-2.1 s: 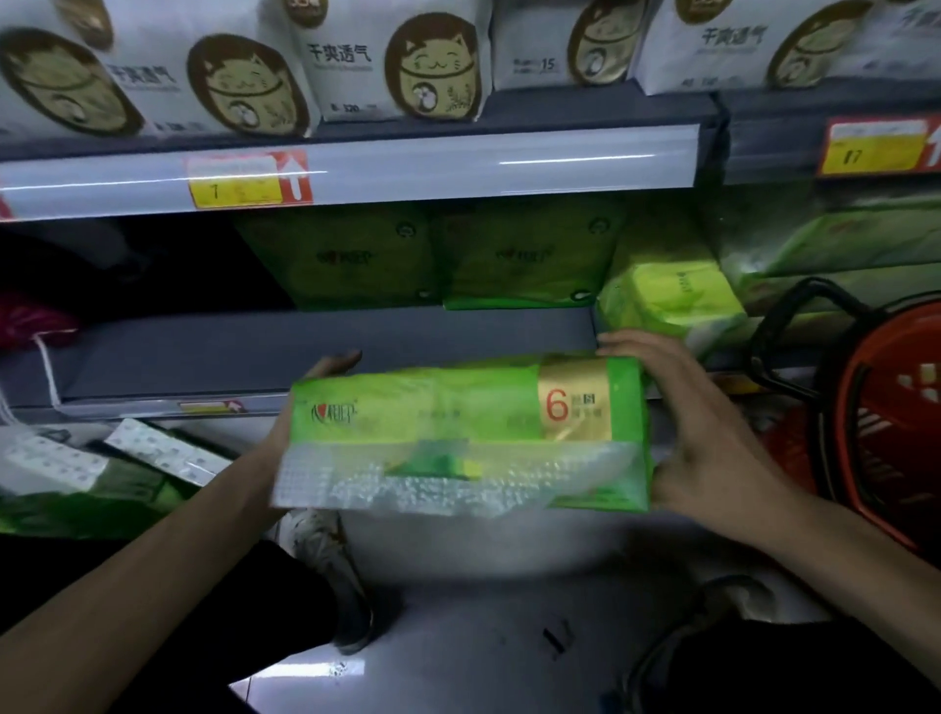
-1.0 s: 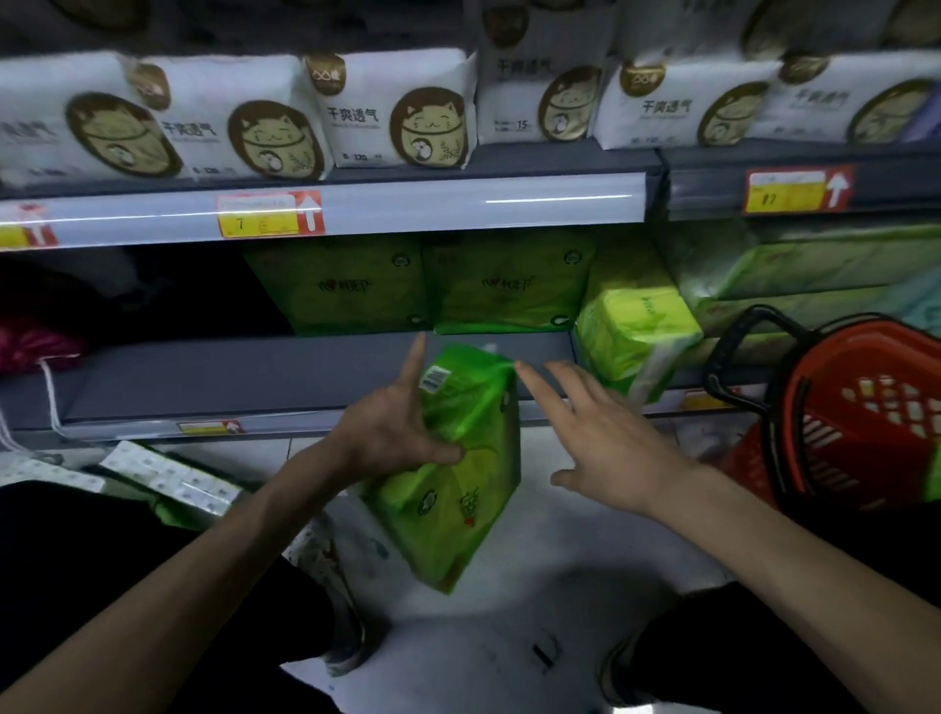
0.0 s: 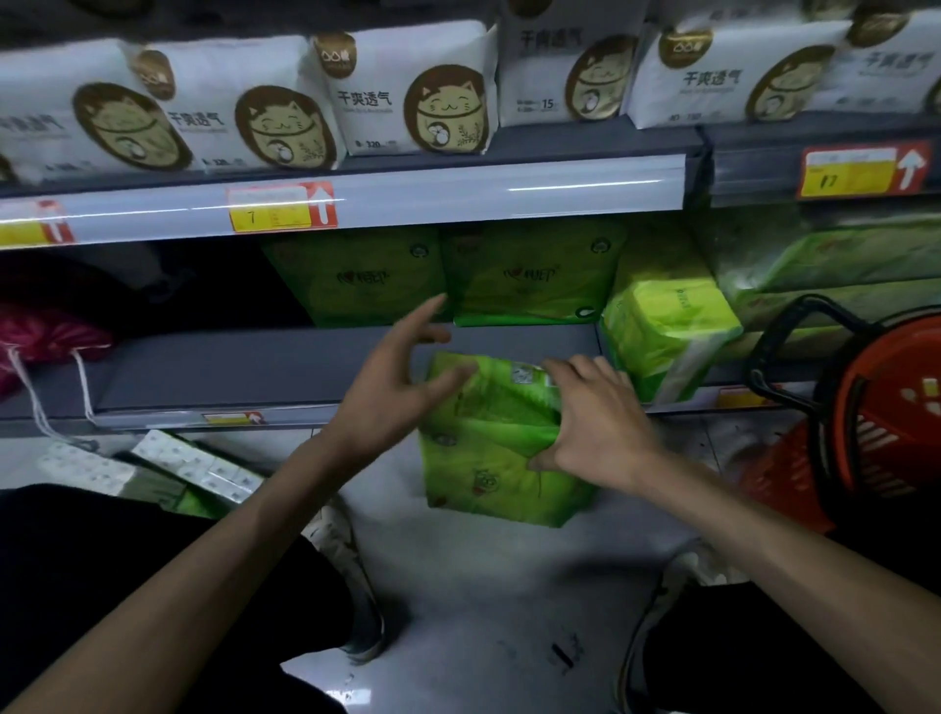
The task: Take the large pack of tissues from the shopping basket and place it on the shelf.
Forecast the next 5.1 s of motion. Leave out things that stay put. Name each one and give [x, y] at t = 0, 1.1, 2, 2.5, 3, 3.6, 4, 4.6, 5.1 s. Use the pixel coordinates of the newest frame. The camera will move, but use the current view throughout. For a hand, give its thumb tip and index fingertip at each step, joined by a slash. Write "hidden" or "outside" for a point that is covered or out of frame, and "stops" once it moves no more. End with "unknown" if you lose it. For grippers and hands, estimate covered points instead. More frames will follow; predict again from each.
large green tissue pack: [500, 439] [459, 469] [499, 383] [526, 311] [537, 325] [537, 315] [539, 317] [536, 309] [535, 308]
left hand: [473, 367]/[444, 297] [330, 410]/[358, 430] [406, 441]/[417, 393] [447, 370]/[443, 320] [474, 359]/[470, 350] [506, 364]/[469, 320] [480, 363]/[437, 337] [487, 353]/[474, 309] [522, 386]/[522, 314]
right hand: [520, 464]/[540, 355] [522, 418]/[537, 463] [577, 439]/[584, 383] [600, 327]/[610, 313] [584, 362]/[607, 349] [552, 363]/[587, 323] [578, 356]/[599, 325] [565, 344]/[586, 277] [565, 375]/[572, 304]

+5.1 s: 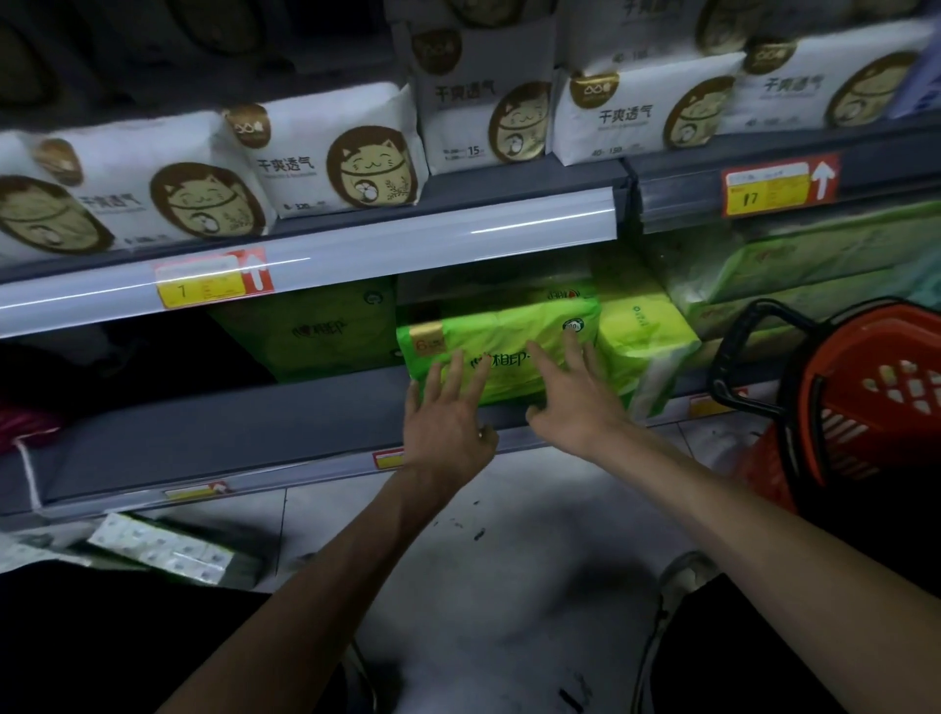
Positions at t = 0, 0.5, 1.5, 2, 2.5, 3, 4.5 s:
large green tissue pack: [498, 342] [497, 343] [472, 342] stops
left hand: [492, 424]/[483, 352] [492, 432]/[487, 358] [710, 414]/[707, 333] outside outside outside outside
right hand: [534, 409]/[532, 336] [551, 406]/[536, 338] [787, 408]/[774, 343] outside outside outside outside

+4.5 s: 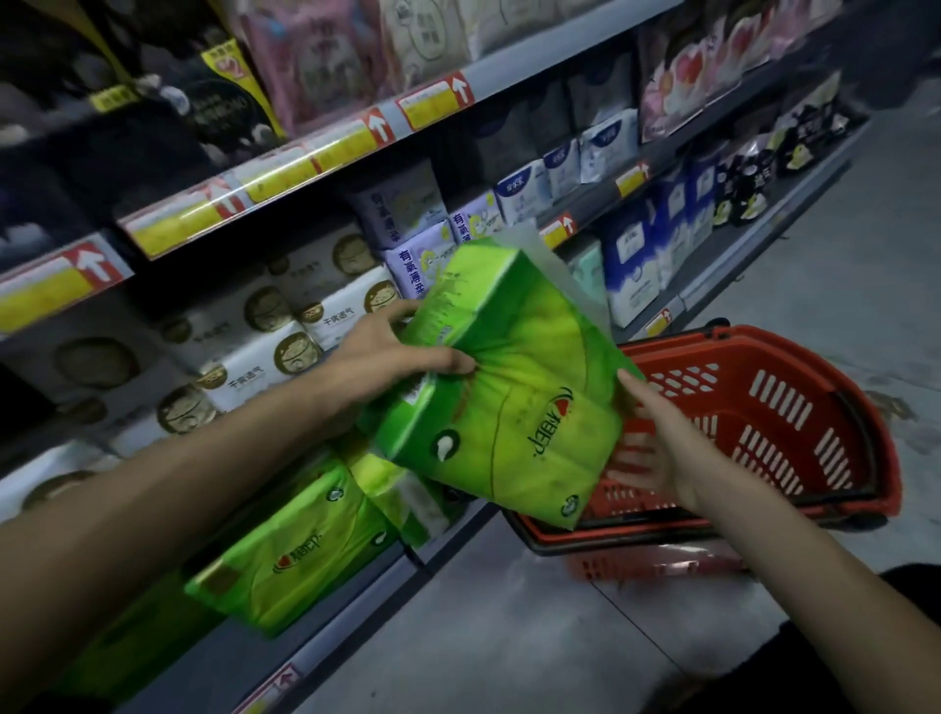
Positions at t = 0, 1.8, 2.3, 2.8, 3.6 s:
large green tissue pack: [507, 383] [337, 574] [369, 577] [345, 606] [319, 670]
right hand: [614, 374]/[610, 408] [450, 539]/[459, 465] [439, 543]/[457, 469] [407, 570]/[422, 485] [367, 640]/[352, 525]

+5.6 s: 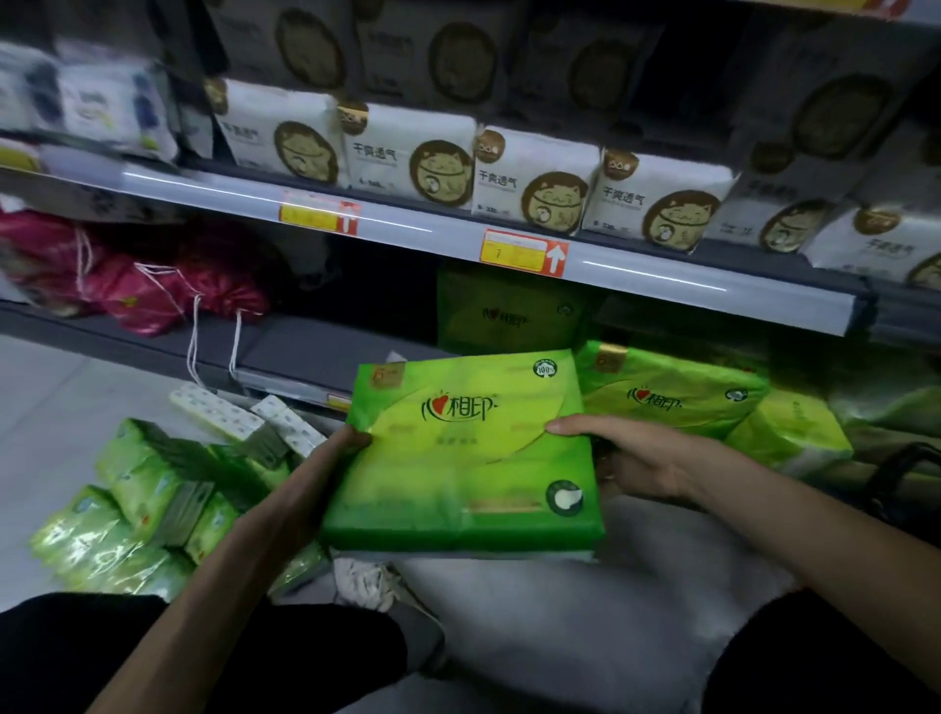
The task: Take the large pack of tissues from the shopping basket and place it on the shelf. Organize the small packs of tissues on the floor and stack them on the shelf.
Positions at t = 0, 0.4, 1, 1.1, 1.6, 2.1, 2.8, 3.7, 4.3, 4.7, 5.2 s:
large green tissue pack: [466, 449] [473, 436] [486, 355] [482, 359] [493, 364] [490, 365] [493, 356] stops
right hand: [549, 441]/[542, 439] [546, 453]/[552, 400] [533, 399]/[569, 352] [533, 396]/[568, 347] [546, 390]/[572, 412] [485, 445]/[503, 399] [505, 435]/[518, 402] [512, 405]/[529, 359] [512, 388]/[524, 344] [443, 360]/[467, 299] [303, 429]/[320, 347]

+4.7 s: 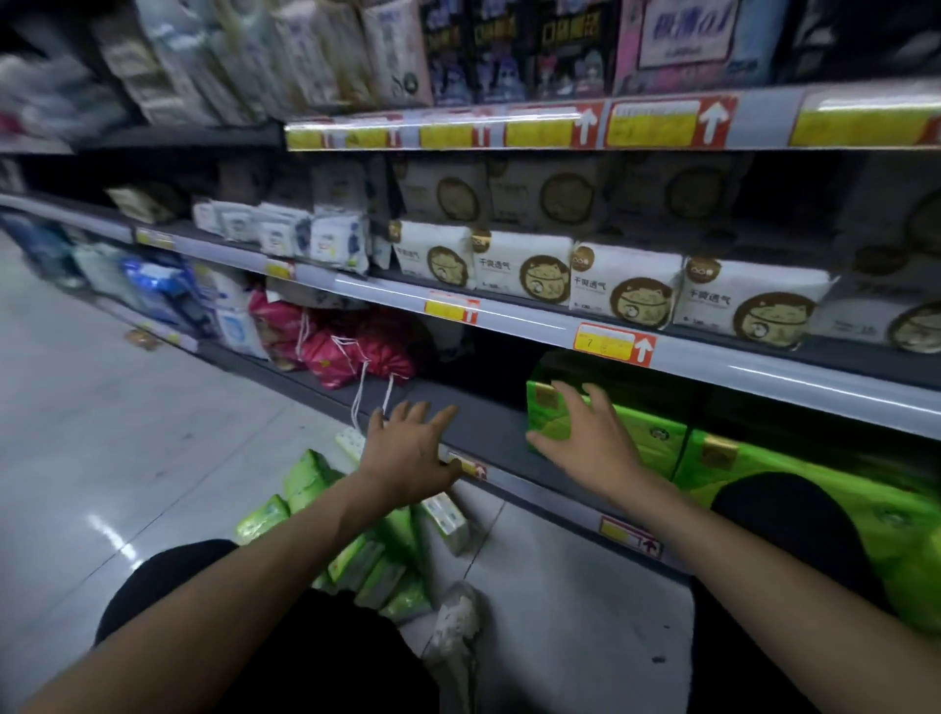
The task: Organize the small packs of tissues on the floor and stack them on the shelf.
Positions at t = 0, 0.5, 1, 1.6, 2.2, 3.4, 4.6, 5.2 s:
small green tissue pack: [312, 483] [312, 483] [312, 483] [305, 483] [287, 485] [338, 420] [379, 462] [429, 428]
left hand: [464, 464]/[454, 398] [339, 505]/[326, 447] [324, 526]/[298, 503] [352, 499]/[296, 501] [286, 472]/[289, 491] [314, 477]/[321, 469] [341, 457]/[344, 468] [409, 435]/[410, 446]
right hand: [528, 433]/[557, 381] [411, 474]/[433, 412] [403, 533]/[401, 505] [427, 522]/[428, 503] [405, 506]/[408, 483] [341, 454]/[357, 434] [435, 420]/[426, 405] [447, 457]/[442, 465]

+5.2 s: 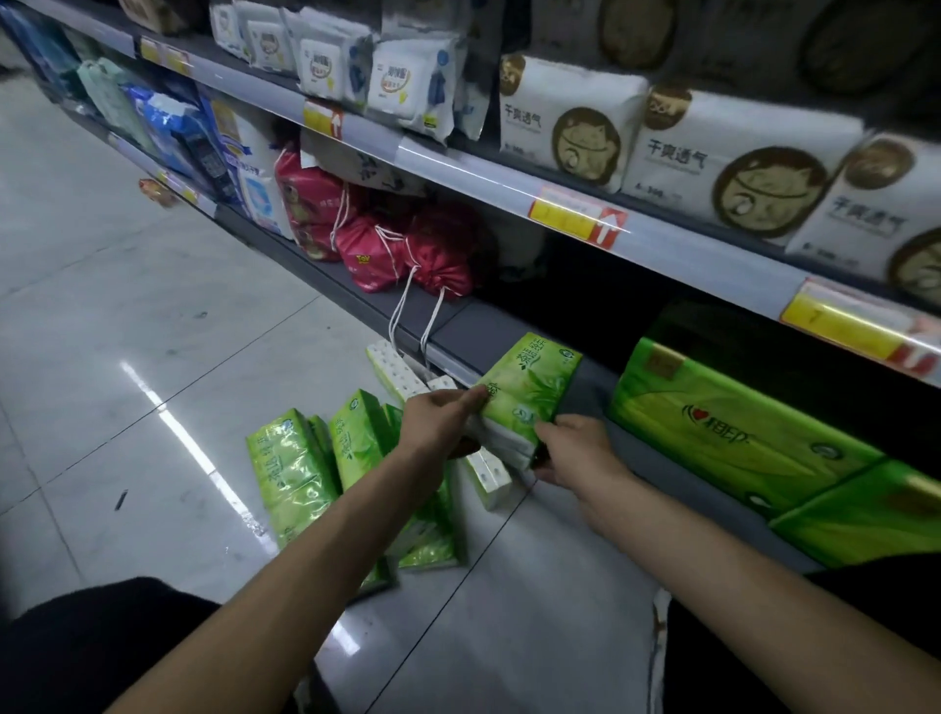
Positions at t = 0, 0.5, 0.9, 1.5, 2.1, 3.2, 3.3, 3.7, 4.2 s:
small green tissue pack: [523, 392] [582, 357] [599, 356] [598, 364] [596, 369] [578, 385] stops
small green tissue pack: [368, 445] [368, 445] [368, 445] [368, 445] [368, 445] [368, 445] [368, 445] [365, 453] [361, 470]
left hand: [487, 388]/[483, 400] [552, 357]/[536, 370] [566, 367]/[561, 375] [555, 399]/[544, 392] [547, 428]/[553, 397] [396, 505]/[357, 456] [399, 506]/[352, 465] [424, 504]/[375, 452] [386, 448]/[370, 470]
right hand: [534, 428]/[528, 440] [591, 416]/[586, 404] [603, 430]/[596, 405] [588, 442]/[589, 435] [574, 453]/[575, 439] [476, 524]/[467, 440] [471, 541]/[456, 467] [487, 528]/[479, 494] [486, 512]/[481, 476]

